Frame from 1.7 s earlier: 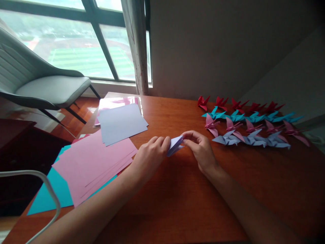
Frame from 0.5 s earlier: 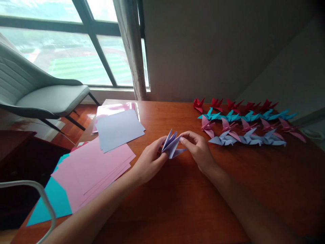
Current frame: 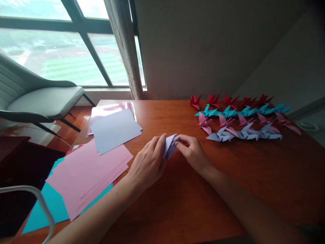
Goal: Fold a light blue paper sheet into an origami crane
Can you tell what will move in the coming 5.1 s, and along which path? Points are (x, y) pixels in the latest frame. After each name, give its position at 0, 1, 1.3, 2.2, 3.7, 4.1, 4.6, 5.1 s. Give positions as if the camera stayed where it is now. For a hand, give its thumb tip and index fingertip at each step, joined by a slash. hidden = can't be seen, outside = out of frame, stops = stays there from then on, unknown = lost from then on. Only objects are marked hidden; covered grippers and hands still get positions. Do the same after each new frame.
light blue folded origami paper: (170, 146) (159, 139) (166, 143) (169, 145) (170, 155) (169, 154) (169, 147) (170, 142)
left hand: (162, 157)/(168, 136) (161, 144)/(167, 139) (166, 149)/(173, 142) (169, 148)/(171, 153) (176, 164)/(177, 164) (175, 163)/(176, 164) (172, 151)/(171, 154) (171, 149)/(172, 149)
right hand: (174, 142)/(172, 147) (180, 133)/(177, 124) (170, 144)/(167, 134) (169, 143)/(171, 140) (173, 144)/(170, 143) (173, 141)/(170, 144) (171, 142)/(172, 143) (170, 143)/(171, 144)

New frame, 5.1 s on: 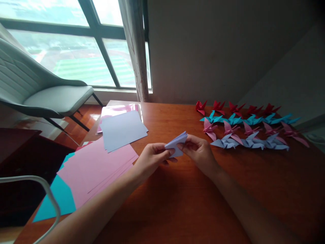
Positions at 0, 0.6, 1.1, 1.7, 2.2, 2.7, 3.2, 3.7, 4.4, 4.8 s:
light blue folded origami paper: (176, 145) (174, 143) (173, 143) (179, 153) (179, 159) (181, 158) (184, 157) (174, 148) (174, 143) (172, 143)
left hand: (177, 151)/(178, 152) (175, 148)/(174, 151) (177, 152)/(177, 153) (180, 163)/(178, 163) (182, 161)/(179, 170) (183, 160)/(180, 172) (182, 159)/(182, 173) (179, 153)/(179, 161) (179, 152)/(177, 155) (180, 156)/(178, 156)
right hand: (177, 146)/(177, 147) (174, 150)/(173, 150) (175, 148)/(176, 150) (176, 148)/(179, 152) (176, 147)/(183, 154) (183, 140)/(190, 154) (186, 138)/(186, 150) (175, 147)/(176, 153) stops

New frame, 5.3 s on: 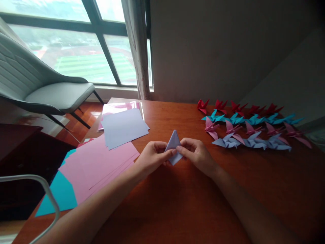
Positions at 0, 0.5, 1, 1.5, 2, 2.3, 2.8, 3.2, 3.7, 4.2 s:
light blue folded origami paper: (174, 147) (180, 161) (177, 171) (182, 153) (175, 142) (174, 138) (173, 137) (170, 135) (171, 137) (175, 142)
left hand: (181, 152)/(178, 158) (185, 164)/(178, 172) (182, 156)/(174, 166) (180, 153)/(176, 164) (174, 142)/(174, 151) (172, 141)/(172, 147) (177, 147)/(173, 147) (171, 141)/(172, 145) (173, 146)/(175, 147) (168, 157)/(179, 145)
right hand: (176, 147)/(178, 152) (181, 142)/(183, 147) (175, 149)/(177, 155) (184, 136)/(184, 142) (177, 143)/(177, 150) (174, 148)/(174, 146) (174, 150)/(173, 138) (179, 143)/(177, 136) (178, 147)/(173, 143) (174, 151)/(174, 144)

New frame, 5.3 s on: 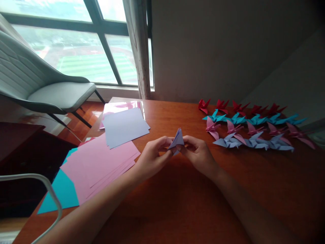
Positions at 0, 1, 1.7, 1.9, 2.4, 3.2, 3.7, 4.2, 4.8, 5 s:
light blue folded origami paper: (177, 141) (179, 143) (175, 157) (174, 161) (174, 163) (173, 161) (175, 156) (179, 155) (180, 158) (182, 151)
left hand: (176, 151)/(178, 151) (175, 150)/(176, 151) (177, 150)/(177, 149) (176, 148)/(176, 149) (174, 148)/(175, 151) (175, 147)/(175, 151) (176, 147)/(176, 150) (179, 159)/(174, 161) (181, 162)/(174, 165) (181, 162)/(179, 164)
right hand: (177, 147)/(174, 146) (177, 147)/(176, 147) (174, 158)/(173, 159) (173, 161)/(174, 163) (173, 164)/(172, 165) (173, 162)/(173, 162) (174, 156)/(174, 157) (178, 147)/(179, 149) (180, 143)/(181, 146) (185, 137)/(184, 142)

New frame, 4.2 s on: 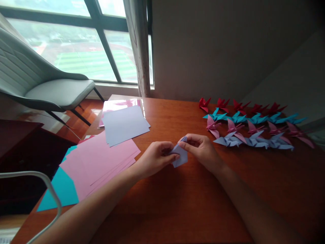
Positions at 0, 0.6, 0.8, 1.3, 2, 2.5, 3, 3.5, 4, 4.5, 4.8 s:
light blue folded origami paper: (180, 153) (180, 156) (183, 150) (178, 139) (180, 148) (181, 152) (184, 155) (176, 139) (173, 136) stops
left hand: (180, 158)/(175, 159) (181, 160)/(175, 163) (182, 161)/(179, 163) (181, 152)/(181, 152) (182, 157)/(180, 159) (184, 158)/(180, 166) (183, 156)/(180, 168) (177, 148)/(179, 150) (176, 144)/(177, 146) stops
right hand: (179, 145)/(179, 147) (181, 141)/(182, 144) (186, 135)/(184, 140) (177, 146)/(176, 148) (176, 148)/(178, 151) (181, 142)/(184, 150) (188, 133)/(189, 143) (177, 143)/(178, 146) (180, 143)/(177, 129) (180, 145)/(176, 130) (180, 147)/(175, 144)

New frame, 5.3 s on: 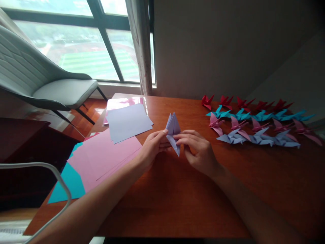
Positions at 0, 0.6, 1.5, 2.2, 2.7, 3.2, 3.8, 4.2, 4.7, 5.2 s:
light blue folded origami paper: (173, 134) (177, 139) (178, 140) (177, 139) (182, 141) (180, 136) (179, 141) (178, 141) (179, 141) (176, 140)
left hand: (171, 132)/(176, 137) (179, 139)/(182, 142) (182, 141)/(182, 145) (178, 137)/(181, 145) (178, 141)/(177, 133) (184, 149)/(187, 146) (182, 142)/(186, 143) (182, 142)/(185, 142) (185, 148)/(186, 145) (179, 141)/(183, 142)
right hand: (186, 146)/(176, 147) (182, 136)/(182, 137) (179, 140)/(181, 143) (180, 139)/(187, 148) (184, 137)/(189, 145) (185, 138)/(182, 148) (183, 137)/(183, 141) (188, 133)/(189, 126) (186, 134)/(188, 132) (181, 141)/(177, 140)

